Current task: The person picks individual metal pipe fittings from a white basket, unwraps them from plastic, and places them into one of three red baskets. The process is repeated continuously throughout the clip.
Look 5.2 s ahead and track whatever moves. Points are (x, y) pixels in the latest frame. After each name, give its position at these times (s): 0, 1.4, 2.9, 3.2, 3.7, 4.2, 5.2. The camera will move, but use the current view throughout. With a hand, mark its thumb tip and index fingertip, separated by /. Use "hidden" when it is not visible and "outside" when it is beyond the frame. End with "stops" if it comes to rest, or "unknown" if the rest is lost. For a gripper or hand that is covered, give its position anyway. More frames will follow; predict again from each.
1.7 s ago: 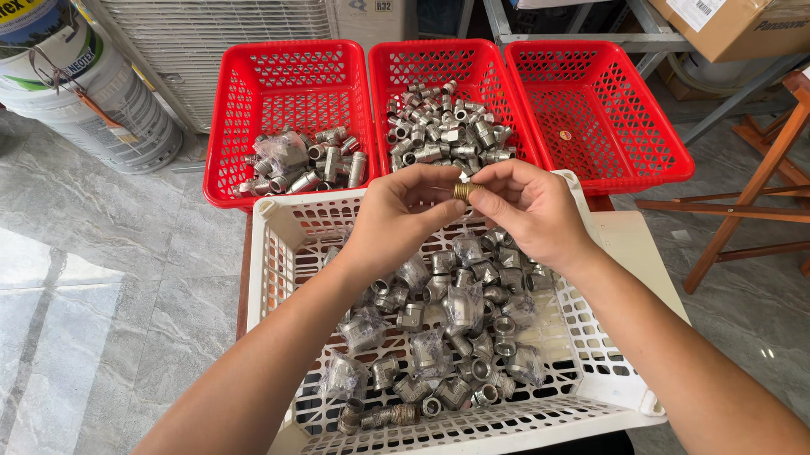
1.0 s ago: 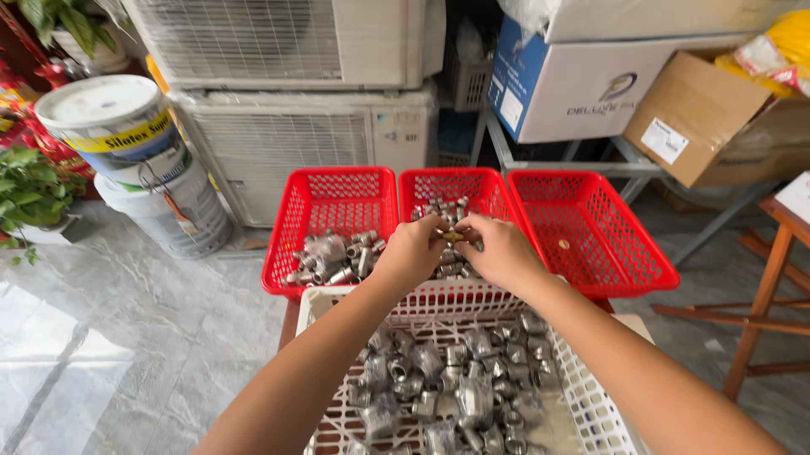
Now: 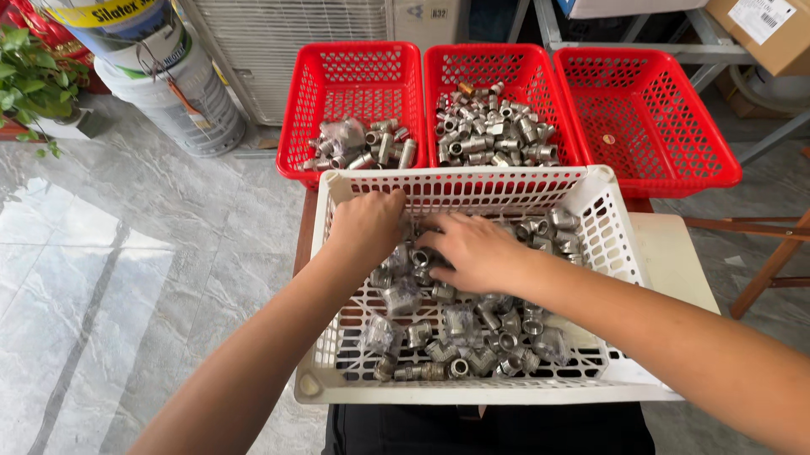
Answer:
left hand: (392, 224)/(393, 210) (518, 195)/(514, 171) (510, 196)/(510, 182) (516, 203)/(513, 181) (513, 200)/(515, 196) (518, 218)/(518, 179) (513, 200)/(508, 179)
right hand: (433, 274)/(424, 247) (524, 192)/(520, 181) (521, 203)/(524, 180) (522, 202)/(523, 181) (514, 213)/(525, 187) stops

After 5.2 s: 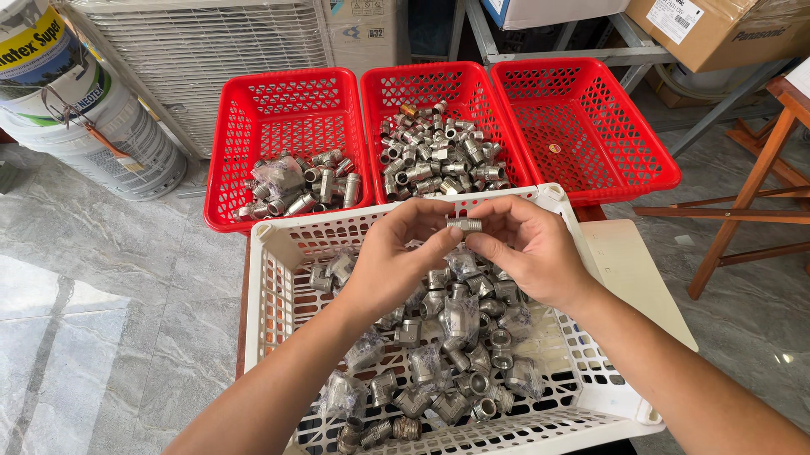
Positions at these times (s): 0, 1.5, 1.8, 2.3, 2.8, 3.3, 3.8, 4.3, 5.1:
tarnished threaded hex nipple: (406, 428) (406, 428) (410, 374) (416, 275) (454, 210) stops
left hand: (459, 236)/(452, 211) (401, 299)/(402, 298) (395, 304)/(393, 302) (395, 264)/(407, 270) (457, 225)/(447, 201) (447, 223)/(446, 210) (447, 226)/(445, 207) (451, 230)/(447, 206) (456, 232)/(453, 198)
right hand: (466, 242)/(469, 215) (427, 371)/(401, 374) (419, 411)/(383, 422) (433, 289)/(414, 259) (457, 225)/(460, 201) (451, 231)/(454, 208) (456, 230)/(458, 203) (456, 233)/(458, 209) (454, 239)/(460, 198)

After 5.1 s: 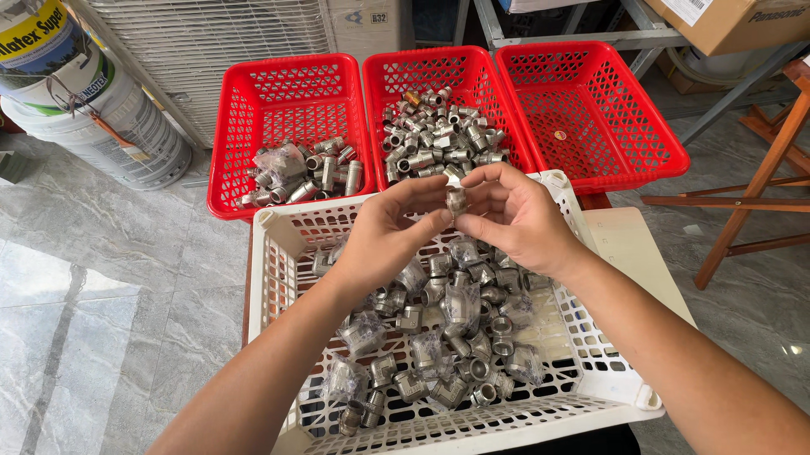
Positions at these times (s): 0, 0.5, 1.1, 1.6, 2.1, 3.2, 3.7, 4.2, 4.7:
tarnished threaded hex nipple: (457, 201) (460, 223) (452, 200) (453, 206) (427, 140) hidden hidden hidden hidden
silver threaded hex nipple: (373, 408) (373, 408) (373, 408) (373, 408) hidden (376, 418) (446, 227) (453, 206) (453, 207)
left hand: (456, 217)/(453, 184) (462, 235)/(465, 212) (449, 218)/(443, 193) (451, 221)/(448, 197) (422, 155)/(426, 134) (395, 268)/(396, 266) (437, 233)/(437, 227) (441, 213)/(443, 201) (446, 218)/(443, 199)
right hand: (453, 225)/(460, 183) (451, 232)/(460, 194) (457, 218)/(458, 188) (450, 227)/(453, 198) (437, 154)/(435, 137) (390, 426)/(373, 399) (436, 250)/(449, 222) (456, 220)/(460, 193) (454, 223)/(456, 195)

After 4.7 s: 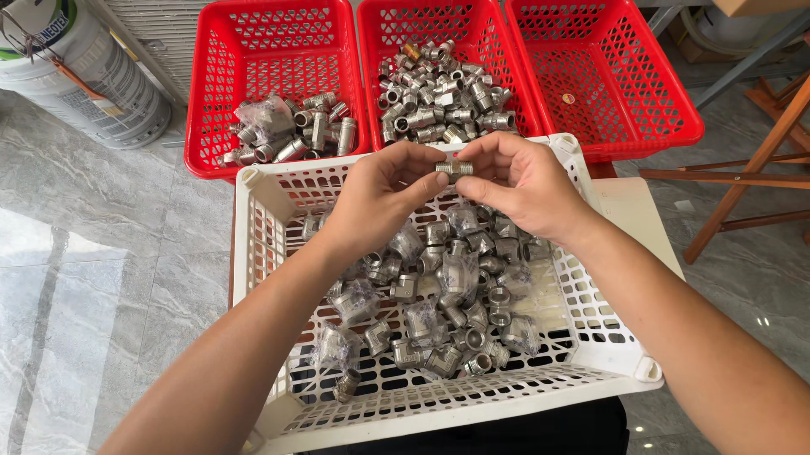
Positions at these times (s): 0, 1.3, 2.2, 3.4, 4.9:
silver threaded hex nipple: (454, 168) (458, 177) (466, 187) (460, 162) hidden
left hand: (447, 180)/(444, 160) (449, 173)/(454, 173) (461, 195)/(471, 174) (457, 176)/(451, 153) (409, 246)/(405, 243)
right hand: (455, 186)/(458, 155) (449, 195)/(455, 162) (457, 196)/(470, 171) (464, 176)/(466, 151) (374, 393)/(349, 381)

